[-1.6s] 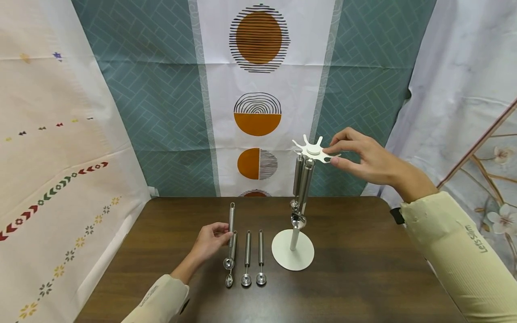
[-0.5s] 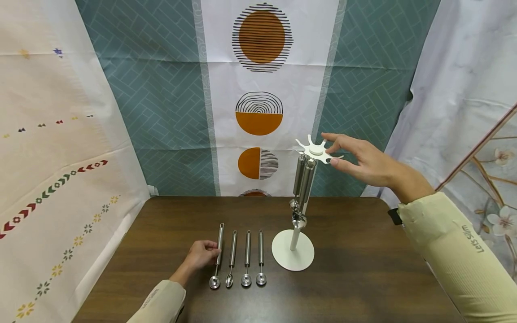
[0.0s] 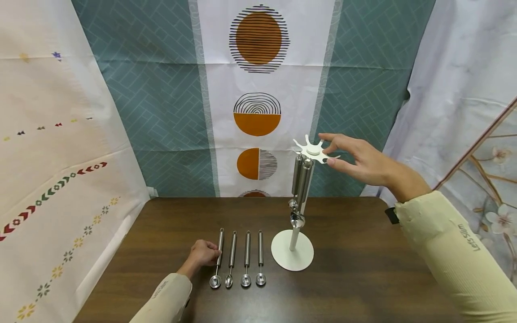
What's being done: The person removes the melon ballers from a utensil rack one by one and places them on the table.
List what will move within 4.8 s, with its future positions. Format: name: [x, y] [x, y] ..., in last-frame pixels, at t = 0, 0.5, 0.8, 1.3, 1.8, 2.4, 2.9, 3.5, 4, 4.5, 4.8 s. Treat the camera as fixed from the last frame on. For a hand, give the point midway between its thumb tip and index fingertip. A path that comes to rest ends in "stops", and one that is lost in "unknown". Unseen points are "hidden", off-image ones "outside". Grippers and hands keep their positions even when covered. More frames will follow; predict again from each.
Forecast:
steel melon baller: [295, 181] [295, 181] [295, 181] [295, 181] [295, 181] [295, 181] [295, 181] [297, 182] [293, 181] [279, 185] [271, 197]
left hand: [217, 254] [216, 255] [215, 254] [227, 234] [244, 221] [267, 205] [283, 189] [296, 179] [292, 179] [278, 182] [270, 192]

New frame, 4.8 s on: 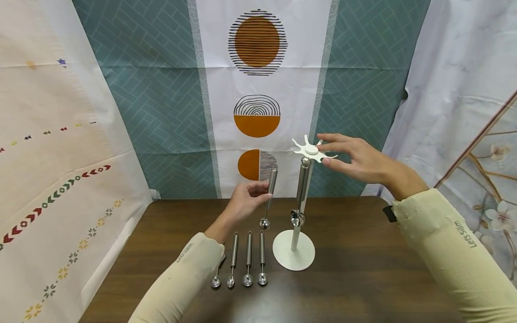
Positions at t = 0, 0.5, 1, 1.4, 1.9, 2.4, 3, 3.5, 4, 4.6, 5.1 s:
steel melon baller: [270, 196] [257, 208] [245, 218] [238, 223] [230, 230] [220, 241] [210, 251] [205, 255] stops
left hand: [269, 191] [256, 203] [245, 211] [236, 216] [227, 224] [219, 235] [208, 244] [203, 249] [203, 251] [202, 254] [204, 247]

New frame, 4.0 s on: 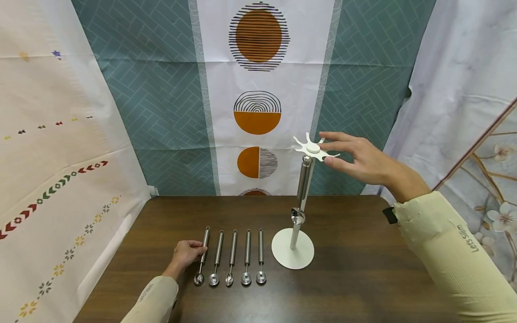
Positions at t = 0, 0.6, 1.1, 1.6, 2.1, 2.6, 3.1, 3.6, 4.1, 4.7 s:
large steel scoop: [302, 190] [302, 190] [302, 190] [302, 190] [302, 190] [302, 190] [298, 189] [299, 190] [294, 190] [277, 191]
left hand: [201, 250] [200, 252] [202, 245] [226, 226] [250, 212] [275, 195] [294, 189] [299, 188] [293, 188] [276, 188]

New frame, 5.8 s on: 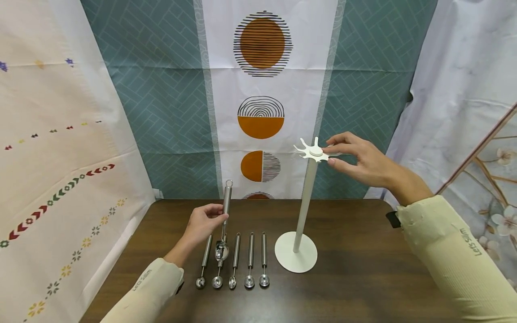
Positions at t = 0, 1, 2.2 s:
large steel scoop: [225, 222] [200, 245] [190, 266]
left hand: [223, 213] [199, 236] [189, 256]

